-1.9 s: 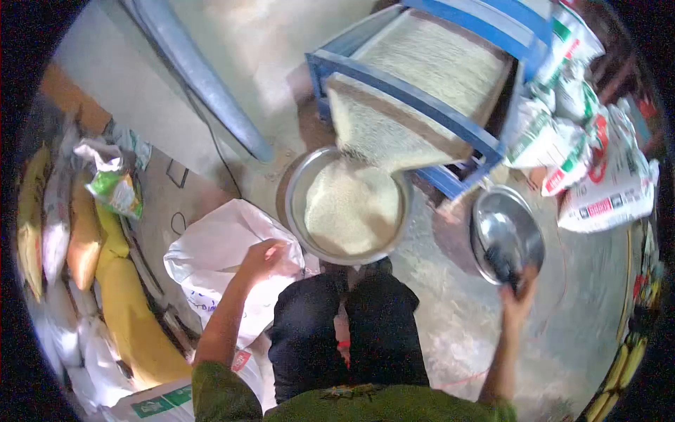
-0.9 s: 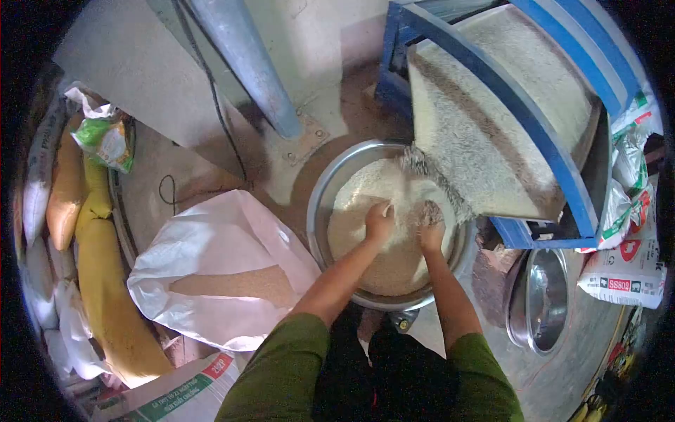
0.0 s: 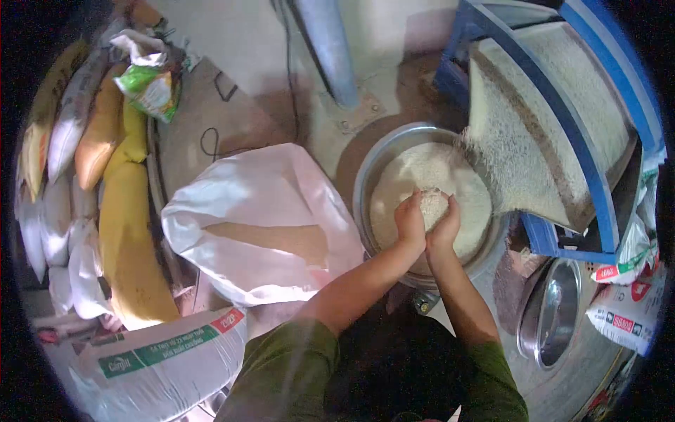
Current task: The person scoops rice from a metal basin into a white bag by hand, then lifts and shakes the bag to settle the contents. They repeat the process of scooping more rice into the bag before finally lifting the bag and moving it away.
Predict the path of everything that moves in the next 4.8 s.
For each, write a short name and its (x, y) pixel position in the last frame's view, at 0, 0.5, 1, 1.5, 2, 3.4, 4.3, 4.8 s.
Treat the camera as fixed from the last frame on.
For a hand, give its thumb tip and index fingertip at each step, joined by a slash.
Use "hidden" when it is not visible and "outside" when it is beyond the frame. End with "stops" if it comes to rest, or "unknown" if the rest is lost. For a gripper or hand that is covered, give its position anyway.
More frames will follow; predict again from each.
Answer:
white woven sack: (262, 230) (262, 230) (264, 226) (264, 226) (263, 229) (270, 247) (232, 275) (305, 255)
left hand: (419, 191)/(425, 192) (263, 226)/(279, 215) (263, 231)/(269, 225) (282, 241)/(276, 239) (250, 258)/(217, 239) (207, 295)/(212, 282) (166, 292)/(172, 274) (263, 316)/(262, 286)
right hand: (453, 197)/(439, 190) (287, 214)/(281, 212) (294, 227)/(301, 225) (302, 245)/(291, 234) (303, 215)/(296, 192) (361, 231)/(381, 226) (297, 303)/(298, 291) (392, 258)/(389, 243)

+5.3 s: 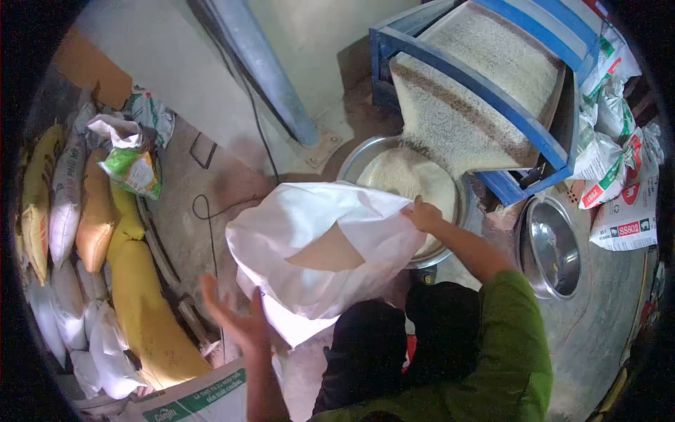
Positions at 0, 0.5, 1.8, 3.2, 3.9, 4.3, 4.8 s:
left hand: (252, 289)/(216, 279) (377, 226)/(385, 192) (408, 181)/(411, 184) (411, 179)/(410, 182) (352, 201)/(361, 205) (426, 184)/(421, 177) (392, 172)/(400, 171)
right hand: (403, 210)/(419, 198) (394, 272)/(382, 240) (437, 189)/(432, 185) (431, 190)/(424, 188) (391, 207)/(387, 205) (441, 190)/(444, 184) (428, 170)/(415, 171)

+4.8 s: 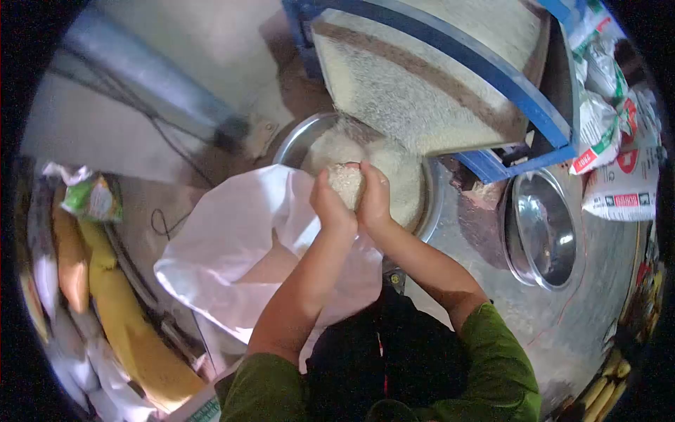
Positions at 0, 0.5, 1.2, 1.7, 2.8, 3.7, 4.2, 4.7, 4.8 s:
left hand: (320, 171)/(332, 166) (306, 206)/(307, 202) (337, 172)/(342, 169) (259, 238)/(274, 237) (290, 208)/(304, 199) (357, 159)/(347, 159) (290, 199)/(304, 189) (349, 187)/(341, 176) (377, 175)/(369, 164)
right hand: (366, 164)/(348, 168) (362, 186)/(359, 183) (376, 165)/(369, 164) (332, 222)/(328, 217) (317, 194)/(305, 201) (383, 163)/(380, 162) (331, 188)/(318, 191) (399, 179)/(401, 179) (400, 182)/(405, 174)

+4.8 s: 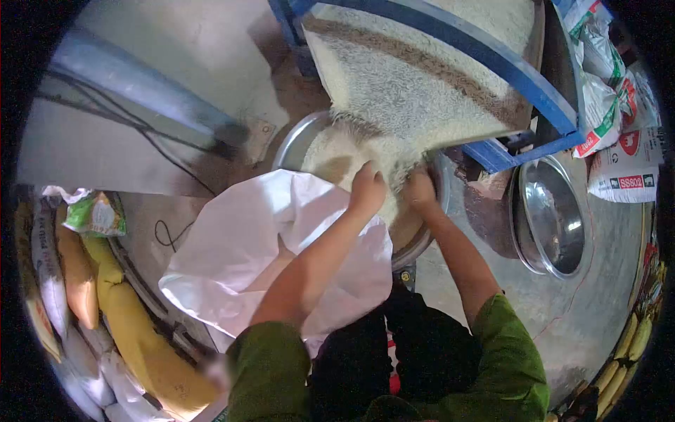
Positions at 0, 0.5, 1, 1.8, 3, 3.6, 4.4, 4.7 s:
left hand: (381, 173)/(371, 161) (344, 169)/(349, 163) (259, 244)/(274, 246) (356, 164)/(357, 161) (376, 166)/(368, 166) (275, 230)/(287, 218) (378, 161)/(368, 159) (348, 166)/(355, 160)
right hand: (404, 177)/(409, 168) (381, 157)/(367, 158) (314, 229)/(311, 223) (391, 161)/(383, 163) (386, 171)/(384, 164) (302, 228)/(299, 233) (385, 168)/(383, 161) (388, 159)/(372, 155)

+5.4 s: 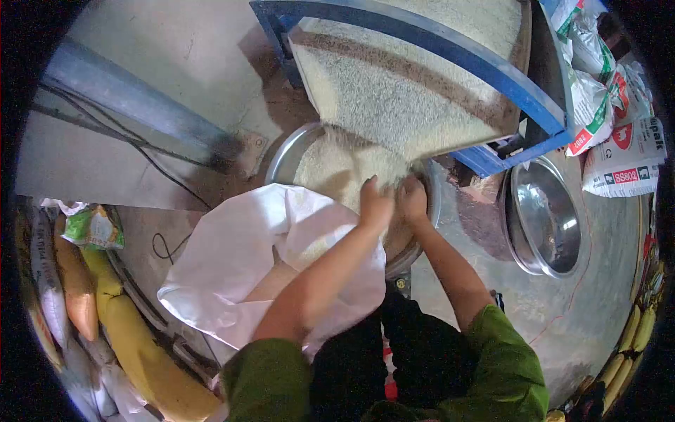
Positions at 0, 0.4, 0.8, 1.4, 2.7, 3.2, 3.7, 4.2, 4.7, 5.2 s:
left hand: (390, 187)/(373, 177) (369, 179)/(366, 180) (287, 236)/(293, 226) (321, 337)/(308, 302) (363, 234)/(359, 204) (356, 168)/(345, 162) (292, 212)/(303, 204) (322, 236)/(319, 222) (355, 198)/(351, 202) (268, 258)/(285, 248)
right hand: (400, 184)/(404, 179) (379, 192)/(377, 190) (311, 227)/(300, 232) (335, 227)/(346, 220) (351, 236)/(345, 219) (374, 179)/(377, 175) (335, 188)/(319, 192) (370, 194)/(369, 188) (379, 190)/(368, 193) (291, 259)/(285, 257)

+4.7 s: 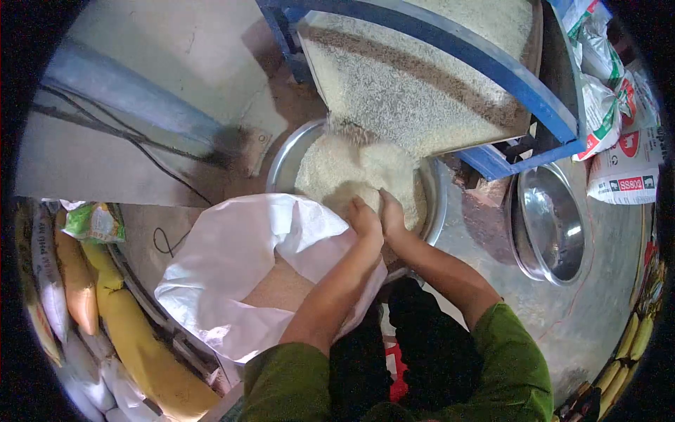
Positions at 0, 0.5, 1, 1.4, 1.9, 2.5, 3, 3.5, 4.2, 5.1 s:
left hand: (360, 198)/(355, 201) (269, 261)/(286, 250) (388, 194)/(371, 186) (354, 182)/(349, 181) (276, 262)/(283, 248) (381, 182)/(361, 169) (327, 182)/(330, 178) (332, 232)/(336, 220) (337, 190)/(337, 187) (362, 175)/(337, 172)
right hand: (384, 191)/(373, 193) (292, 263)/(286, 260) (391, 190)/(399, 185) (382, 180)/(370, 184) (302, 242)/(295, 251) (382, 185)/(384, 177) (367, 175)/(354, 183) (372, 213)/(372, 206) (366, 179)/(354, 185) (386, 196)/(386, 184)

